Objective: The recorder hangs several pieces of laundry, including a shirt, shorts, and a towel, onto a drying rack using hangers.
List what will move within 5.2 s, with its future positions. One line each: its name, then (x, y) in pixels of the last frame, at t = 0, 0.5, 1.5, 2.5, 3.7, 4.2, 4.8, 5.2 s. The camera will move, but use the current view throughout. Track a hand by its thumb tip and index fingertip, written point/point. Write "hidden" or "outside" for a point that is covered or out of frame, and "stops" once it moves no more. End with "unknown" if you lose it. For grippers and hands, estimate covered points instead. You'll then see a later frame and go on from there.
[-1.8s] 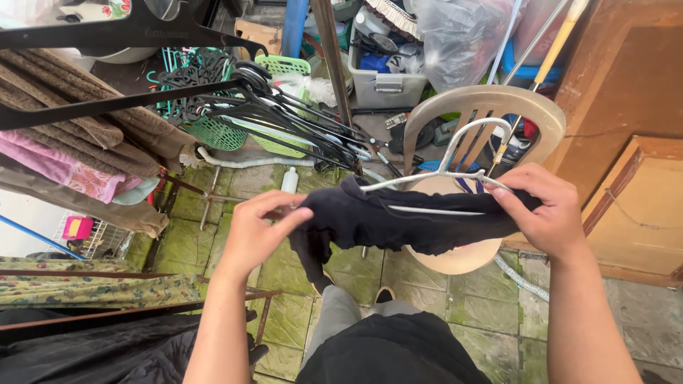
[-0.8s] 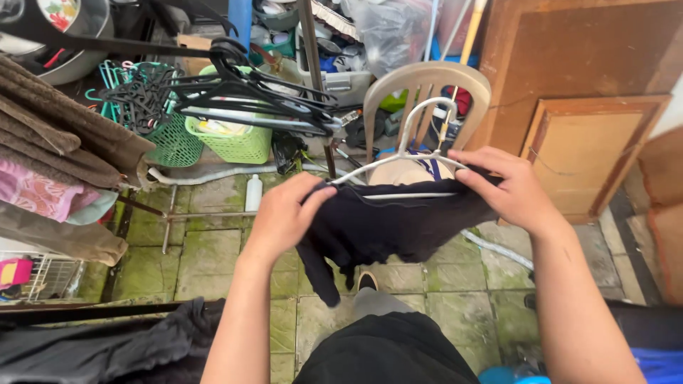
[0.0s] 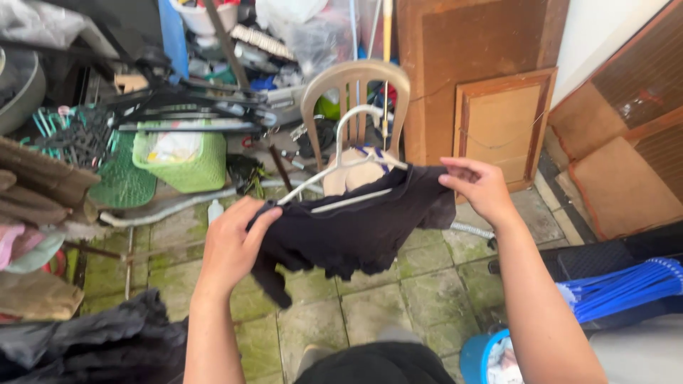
dark shirt: (357, 233) (443, 222) outside outside hidden hidden outside hidden
white hanger: (340, 167) (438, 159) outside outside hidden hidden hidden hidden
left hand: (275, 215)/(269, 212) (378, 212)/(369, 208) outside outside unknown
right hand: (442, 181)/(441, 162) (541, 163)/(538, 135) unknown

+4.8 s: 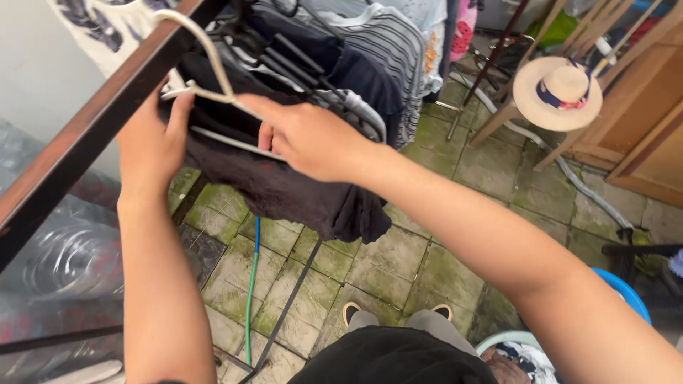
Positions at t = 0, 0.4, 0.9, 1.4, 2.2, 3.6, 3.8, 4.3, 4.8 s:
dark shirt: (288, 192) (293, 202) (435, 201) hidden hidden hidden hidden hidden hidden
white hanger: (229, 99) (234, 119) hidden hidden hidden hidden hidden hidden hidden
left hand: (188, 98)/(168, 80) (194, 150)/(166, 131) (583, 266)/(591, 245) (612, 333)/(607, 321) outside outside outside outside outside
right hand: (276, 134)/(235, 92) (305, 178)/(292, 139) (579, 269)/(585, 247) outside outside outside outside outside outside

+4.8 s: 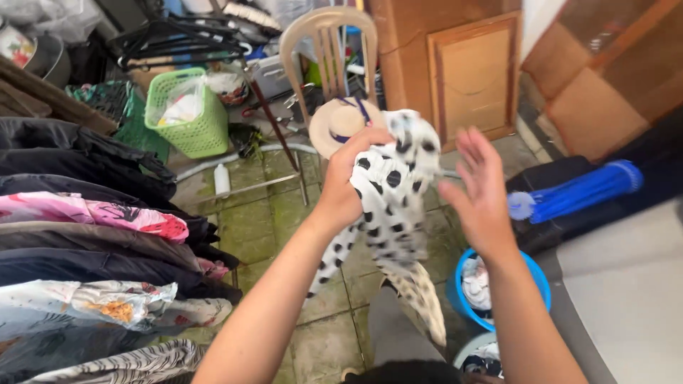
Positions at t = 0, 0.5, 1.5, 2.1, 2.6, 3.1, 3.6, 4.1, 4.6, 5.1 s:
white polka-dot shorts: (393, 192) (351, 116) (304, 69) (301, 67) (298, 74) (302, 76) (296, 76) (265, 81) (228, 87) (220, 87)
left hand: (387, 163)/(386, 132) (321, 84)/(318, 74) (232, 36)/(223, 32) (231, 51)/(238, 42) (229, 79)/(232, 63) (251, 89)/(231, 56) (226, 80)/(224, 59) (235, 72)/(233, 49) (216, 73)/(213, 49) (201, 78)/(196, 55)
right hand: (443, 183)/(469, 139) (384, 98)/(377, 84) (405, 14)/(410, 3) (386, 70)/(376, 43) (375, 77)/(369, 45) (370, 67)/(372, 30) (375, 73)/(370, 47) (350, 113)/(348, 110) (262, 37)/(259, 24) (252, 41)/(251, 30)

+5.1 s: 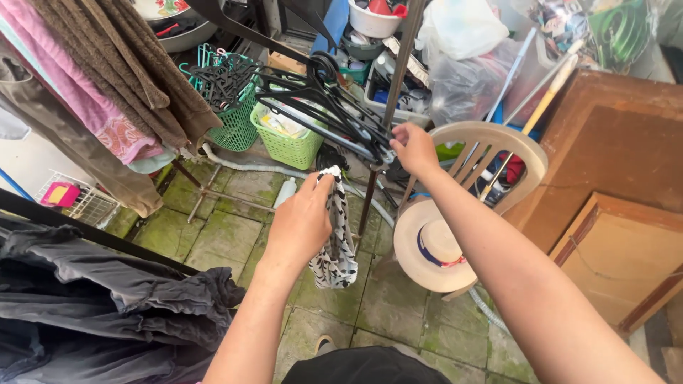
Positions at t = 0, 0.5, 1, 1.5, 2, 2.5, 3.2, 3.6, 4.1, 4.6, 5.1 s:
white polka-dot shorts: (336, 240) (337, 240) (328, 245) (329, 245) (329, 249) (327, 249) (328, 252) (326, 254) (324, 252) (324, 255) (334, 235)
black plastic hanger: hidden (338, 105) (333, 100) (329, 92) (331, 87) (335, 84) (333, 78) (339, 80) (347, 106) (420, 201) (450, 243)
right hand: (391, 142)/(397, 130) (385, 142)/(391, 140) (390, 123)/(390, 120) (388, 95)/(387, 92) (383, 72)/(381, 67) (371, 52)/(371, 46) (367, 50)/(362, 41) (365, 43)/(362, 41) (391, 108)/(389, 103) (460, 197)/(465, 191) (507, 328)/(489, 301)

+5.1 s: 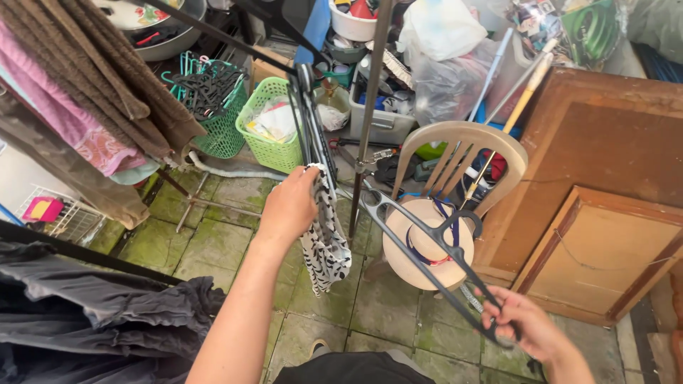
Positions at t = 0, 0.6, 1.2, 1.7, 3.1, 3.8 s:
white polka-dot shorts: (323, 235) (337, 230) (338, 229) (339, 240) (344, 249) (377, 241)
black plastic hanger: (438, 237) (421, 232) (413, 239) (414, 241) (461, 167) (384, 147)
left hand: (306, 196)/(317, 172) (319, 164)/(327, 152) (316, 156)/(321, 140) (328, 161)/(338, 154) (385, 133)/(387, 151) (273, 126)/(282, 160)
right hand: (496, 314)/(478, 290) (441, 281)/(423, 279) (432, 275)/(419, 295) (426, 276)/(404, 293) (347, 268)/(354, 265) (482, 212)/(480, 202)

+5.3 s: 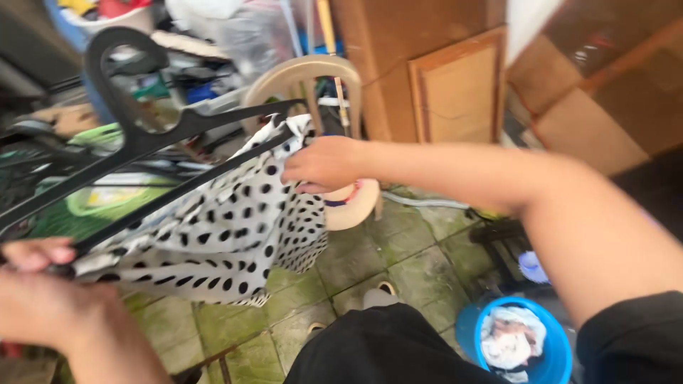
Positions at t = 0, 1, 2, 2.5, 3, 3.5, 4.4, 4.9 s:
white polka-dot shorts: (229, 229) (261, 236) (311, 358) outside outside hidden hidden hidden
black plastic hanger: (144, 144) (206, 132) (264, 329) outside outside hidden hidden hidden
left hand: outside/(29, 262) (92, 218)/(115, 214) outside outside unknown
right hand: (296, 187)/(287, 170) (357, 75)/(351, 81) (312, 179)/(310, 209) outside outside unknown

